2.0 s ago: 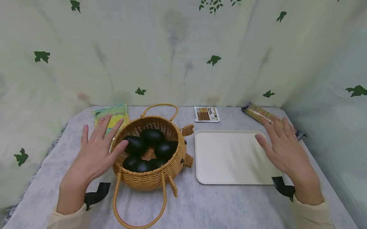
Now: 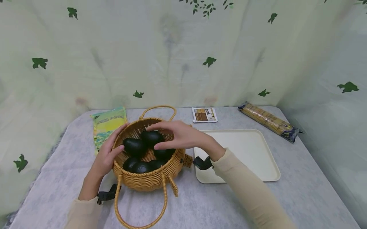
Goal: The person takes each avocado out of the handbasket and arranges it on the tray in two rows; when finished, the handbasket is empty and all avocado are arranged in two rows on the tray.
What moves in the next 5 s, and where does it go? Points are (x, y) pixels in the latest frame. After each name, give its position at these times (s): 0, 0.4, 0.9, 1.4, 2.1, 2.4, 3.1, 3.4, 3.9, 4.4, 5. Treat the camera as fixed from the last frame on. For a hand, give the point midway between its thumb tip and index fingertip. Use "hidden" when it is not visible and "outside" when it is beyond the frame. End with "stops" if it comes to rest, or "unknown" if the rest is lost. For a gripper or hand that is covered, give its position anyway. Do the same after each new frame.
dark green avocado: (142, 168) (142, 168) (142, 168) (141, 168) (140, 168) (140, 168) (140, 165) (140, 161) (139, 156) (138, 152) (147, 148)
right hand: (146, 139) (132, 152) (130, 164) (133, 166) (133, 168) (133, 167) (132, 164) (132, 159) (130, 154) (130, 149) (139, 143)

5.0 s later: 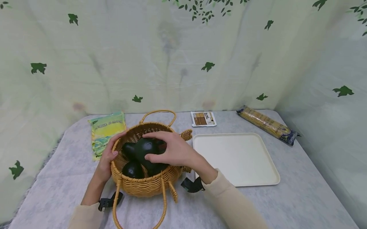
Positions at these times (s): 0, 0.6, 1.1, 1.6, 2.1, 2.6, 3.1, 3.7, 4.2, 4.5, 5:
dark green avocado: (147, 152) (157, 147) (169, 144) (183, 141) (196, 138) (205, 137) (211, 138) (212, 141) stops
right hand: (139, 147) (152, 142) (166, 139) (181, 137) (192, 135) (200, 132) (205, 132) (206, 135) (207, 135) (205, 135) (205, 137)

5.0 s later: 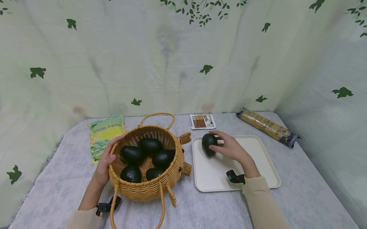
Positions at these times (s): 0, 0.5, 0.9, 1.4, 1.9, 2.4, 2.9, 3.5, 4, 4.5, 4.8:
right hand: (204, 140) (206, 139) (206, 138) (207, 136) (204, 132) (192, 121) (169, 122) (139, 132) (127, 147) (121, 165) (121, 168)

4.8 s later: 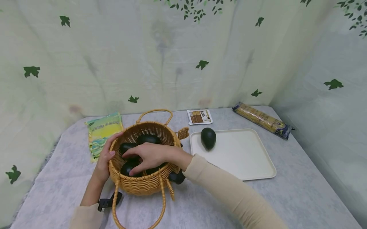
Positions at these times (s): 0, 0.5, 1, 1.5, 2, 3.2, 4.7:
dark green avocado: (131, 169) (130, 170) (134, 171) (135, 172) (136, 172) (136, 171) (141, 149)
right hand: (121, 164) (124, 168) (125, 170) (128, 173) (129, 171) (129, 171) (132, 143)

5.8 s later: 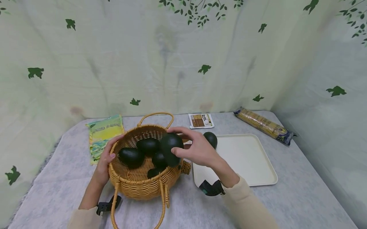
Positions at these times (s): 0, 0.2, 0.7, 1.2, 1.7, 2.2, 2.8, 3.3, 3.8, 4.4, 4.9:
dark green avocado: (171, 149) (178, 149) (191, 150) (202, 145) (214, 140) (225, 134) (230, 134) (230, 139) (227, 142) stops
right hand: (165, 141) (171, 141) (183, 142) (194, 137) (206, 132) (218, 128) (223, 127) (222, 132) (219, 134) stops

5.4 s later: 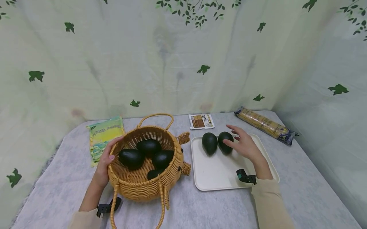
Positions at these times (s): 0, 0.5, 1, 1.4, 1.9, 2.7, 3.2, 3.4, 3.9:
right hand: (220, 133) (215, 127) (202, 118) (184, 116) (164, 120) (134, 136) (127, 142) (124, 141) (121, 147)

